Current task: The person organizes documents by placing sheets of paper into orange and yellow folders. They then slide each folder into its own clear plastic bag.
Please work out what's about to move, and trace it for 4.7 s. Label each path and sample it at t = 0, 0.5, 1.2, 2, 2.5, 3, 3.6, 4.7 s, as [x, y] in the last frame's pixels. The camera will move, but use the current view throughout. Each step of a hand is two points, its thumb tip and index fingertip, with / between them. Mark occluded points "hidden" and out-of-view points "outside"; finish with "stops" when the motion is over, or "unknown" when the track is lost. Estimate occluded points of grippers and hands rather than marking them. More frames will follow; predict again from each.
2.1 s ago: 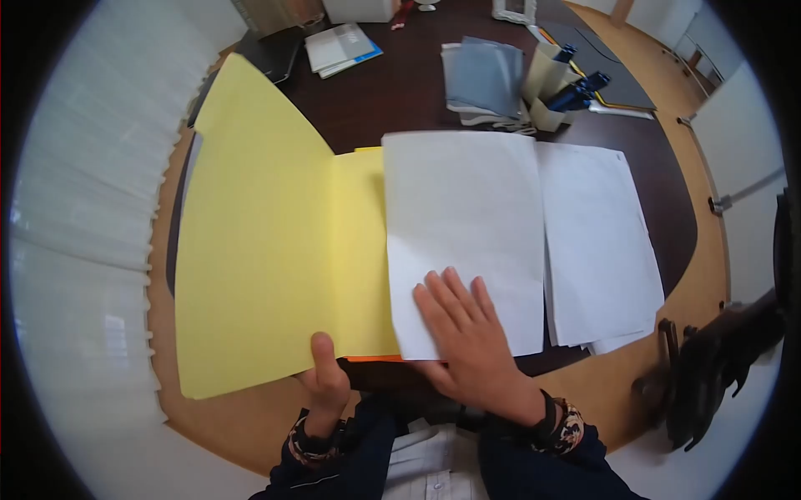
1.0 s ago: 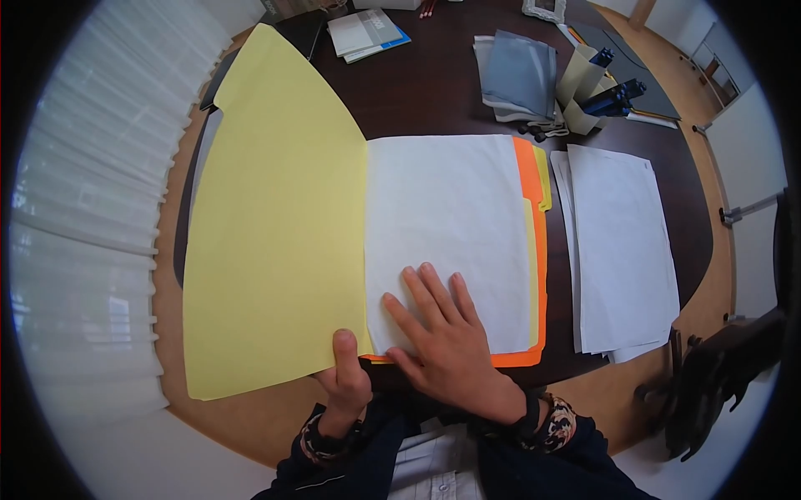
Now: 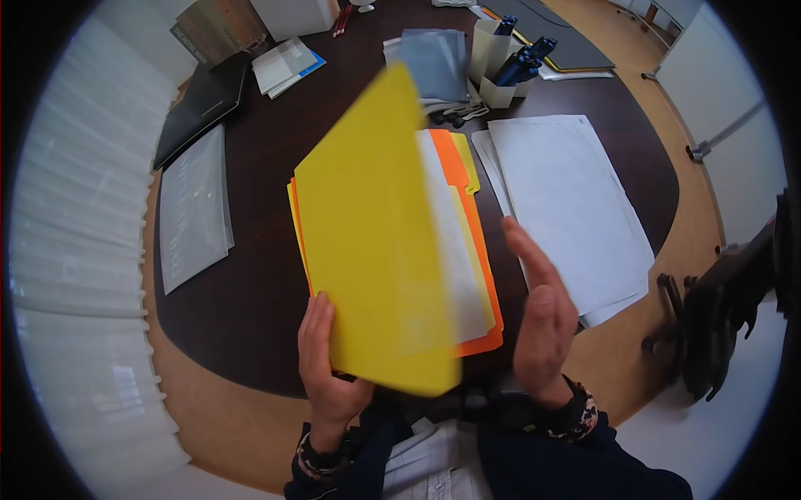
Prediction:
yellow folder: [373, 235] [389, 245] [260, 300] [251, 298] stops
left hand: [378, 351]/[331, 303] [316, 324]/[297, 291] [210, 344]/[197, 325] [415, 364]/[387, 289] [416, 361]/[386, 296] [421, 365]/[393, 291] [410, 365]/[391, 299] [412, 359]/[390, 300]
right hand: [538, 290]/[502, 238] [465, 324]/[468, 282] [464, 326]/[459, 285] [572, 296]/[600, 247] [581, 284]/[603, 249] [552, 321]/[588, 255] [571, 295]/[596, 254] [623, 276]/[630, 244]

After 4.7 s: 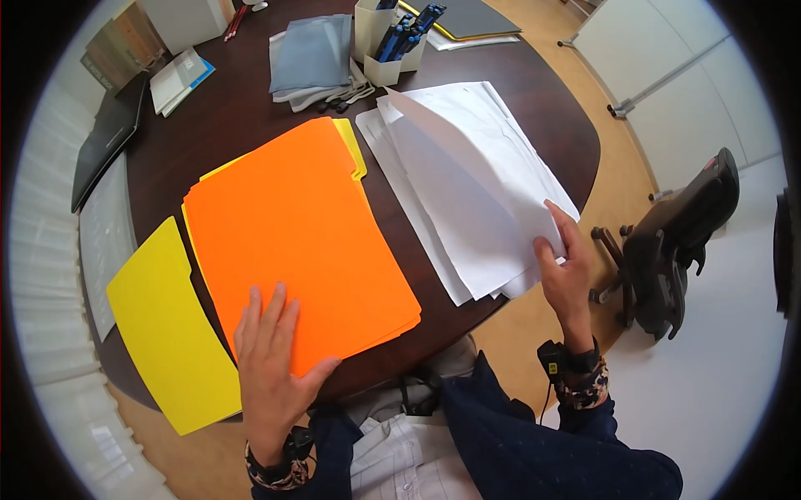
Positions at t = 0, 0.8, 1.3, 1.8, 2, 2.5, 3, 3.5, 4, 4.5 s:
orange folder with top tab: [297, 245] [297, 245] [297, 245] [297, 245] [300, 253] [305, 252] [226, 291] [213, 310] [208, 307] [214, 304]
white paper sheet: [488, 175] [496, 164] [466, 171] [470, 163] [470, 162] [468, 163] [475, 156] [275, 256] [270, 256] [281, 252]
left hand: [330, 365]/[291, 308] [340, 365]/[294, 300] [341, 365]/[298, 302] [341, 367]/[298, 306] [344, 374]/[300, 310] [323, 370]/[298, 316] [225, 396]/[205, 366] [237, 385]/[222, 356] [239, 393]/[219, 364] [246, 392]/[223, 363]
right hand: [545, 239]/[548, 204] [546, 240]/[534, 228] [509, 241]/[497, 215] [511, 240]/[499, 215] [511, 239]/[499, 216] [509, 240]/[499, 216] [509, 253]/[500, 220] [306, 373]/[277, 317] [309, 352]/[279, 319] [311, 352]/[287, 321]

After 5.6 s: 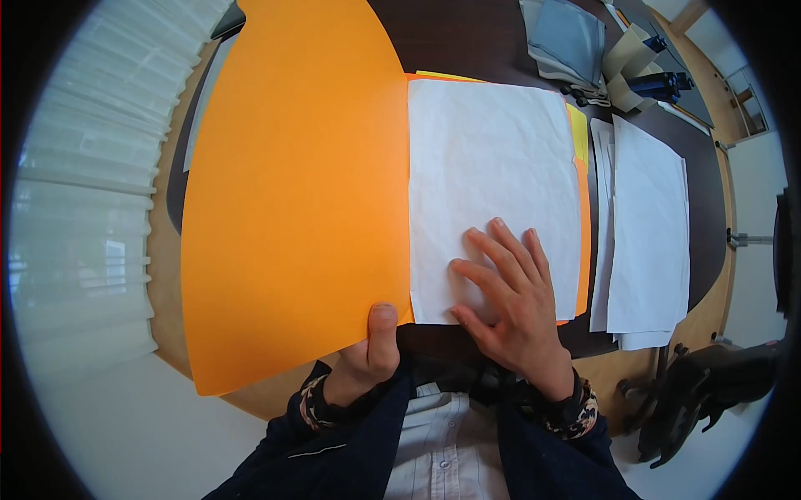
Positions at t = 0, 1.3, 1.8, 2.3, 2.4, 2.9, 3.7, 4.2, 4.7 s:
orange folder with top tab: [363, 200] [364, 202] [364, 203] [366, 202] [367, 200] [367, 198] [505, 204] [497, 207] [326, 186]
left hand: [384, 308]/[380, 267] [383, 309]/[385, 269] [384, 309]/[385, 270] [386, 308]/[387, 269] [389, 308]/[388, 267] [405, 314]/[397, 272] [422, 299]/[402, 245] [420, 261]/[404, 215] [231, 247]/[228, 212]

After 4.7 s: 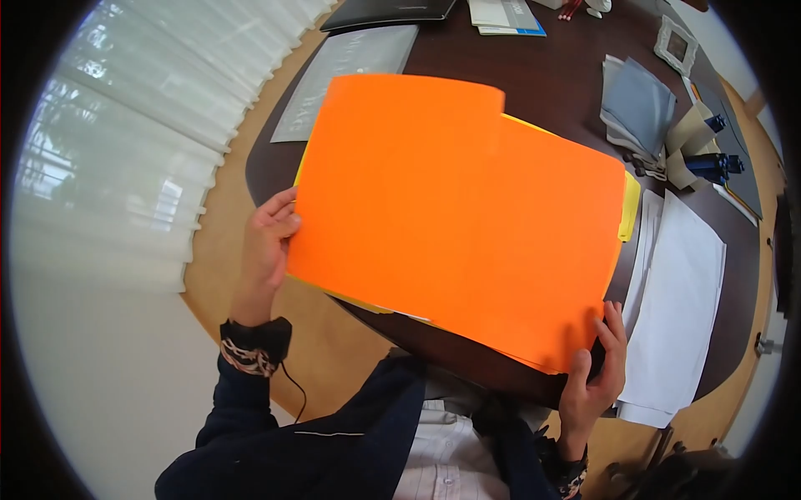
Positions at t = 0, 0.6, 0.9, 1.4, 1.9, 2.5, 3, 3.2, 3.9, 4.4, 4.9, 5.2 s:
orange folder with top tab: [398, 194] [366, 190] stops
orange folder with bottom tab: [544, 244] [544, 244] [544, 244] [544, 244] [544, 244] [540, 238] [458, 215] [429, 211] [412, 199] [409, 202] [532, 244] [534, 240]
white paper with ragged edge: [676, 300] [676, 300] [676, 300] [681, 308] [690, 310] [681, 305] [622, 258] [559, 241] [526, 227] [541, 192] [554, 154] [562, 131]
left hand: [301, 219]/[307, 189] [357, 231]/[358, 209] [505, 345]/[533, 283] [506, 365]/[528, 279] [504, 365]/[531, 286] [491, 336]/[525, 296] [398, 306]/[408, 269] [397, 299]/[400, 264] [399, 293]/[398, 255] [404, 302]/[403, 262] [469, 355]/[447, 258] [466, 345]/[450, 261]
right hand: [586, 349]/[596, 320] [592, 354]/[595, 335] [626, 377]/[658, 354] [637, 371]/[667, 352] [668, 381]/[688, 365] [663, 388]/[676, 367] [584, 360]/[595, 304] [516, 336]/[520, 286] [458, 327]/[476, 280] unknown

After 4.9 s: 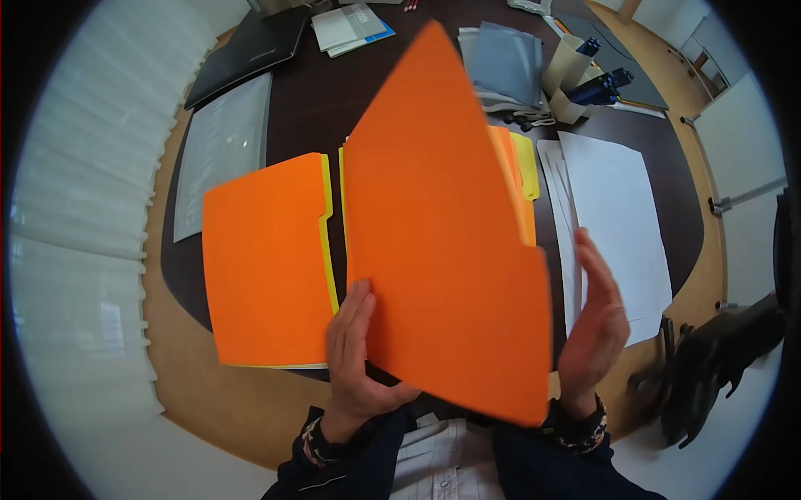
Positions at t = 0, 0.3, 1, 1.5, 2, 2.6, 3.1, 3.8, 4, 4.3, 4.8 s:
orange folder with bottom tab: [444, 244] [444, 240] [435, 246] [310, 242] [272, 260] stops
orange folder with middle tab: hidden [434, 234] [434, 234] [434, 234] [434, 234] [434, 234] [435, 229] [342, 240] [322, 238] [326, 241] [329, 244]
white paper with ragged edge: [428, 150] [427, 126] [407, 126] [324, 143] [259, 163] stops
white paper sheet: [619, 225] [619, 225] [619, 225] [619, 225] [619, 225] [618, 233] [615, 229] [509, 222] [452, 239] [450, 245] [444, 236]
left hand: [428, 372]/[367, 295] [421, 365]/[371, 297] [351, 300]/[328, 263] [237, 299]/[228, 271] [207, 301]/[193, 279] [465, 364]/[457, 289] [446, 339]/[449, 288] [330, 334]/[314, 307] [329, 336]/[314, 306] [324, 335]/[313, 307] [331, 342]/[323, 310]
right hand: [614, 307]/[571, 252] [555, 311]/[549, 270] [505, 324]/[513, 283] [517, 323]/[520, 286] [518, 320]/[522, 289] [584, 314]/[617, 273] [601, 302]/[618, 274] [513, 321]/[515, 287] [430, 353]/[433, 308] [431, 333]/[433, 281] [411, 321]/[418, 268]

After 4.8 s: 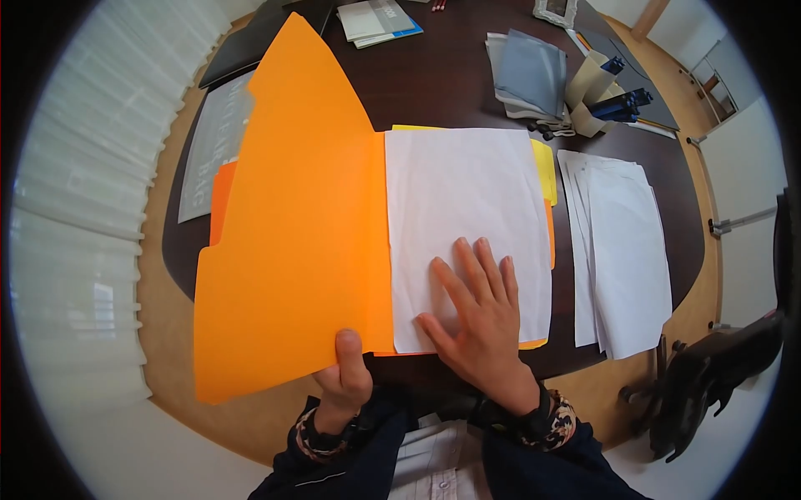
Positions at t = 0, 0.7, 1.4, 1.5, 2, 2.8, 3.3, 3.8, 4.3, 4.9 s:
orange folder with middle tab: [344, 235] [337, 232] [327, 229] [327, 229] [451, 230] [451, 233] [405, 219] [297, 241] [301, 241] [230, 182]
white paper sheet: [467, 235] [457, 237] [467, 237] [467, 237] [540, 210] [540, 210] [420, 222] [320, 236] [338, 217] [329, 212]
left hand: [347, 336]/[339, 302] [351, 334]/[343, 301] [348, 331]/[336, 295] [350, 331]/[336, 295] [424, 339]/[394, 289] [415, 320]/[380, 268] [322, 297]/[289, 241] [212, 285]/[204, 268] [225, 250]/[217, 233] [154, 269]/[151, 242]
right hand: [428, 319]/[441, 266] [416, 321]/[430, 267] [409, 329]/[426, 273] [410, 328]/[426, 272] [586, 293]/[567, 237] [490, 320]/[510, 272] [508, 319]/[522, 272] [378, 338]/[370, 284] [343, 282]/[342, 235] [342, 254]/[352, 199]

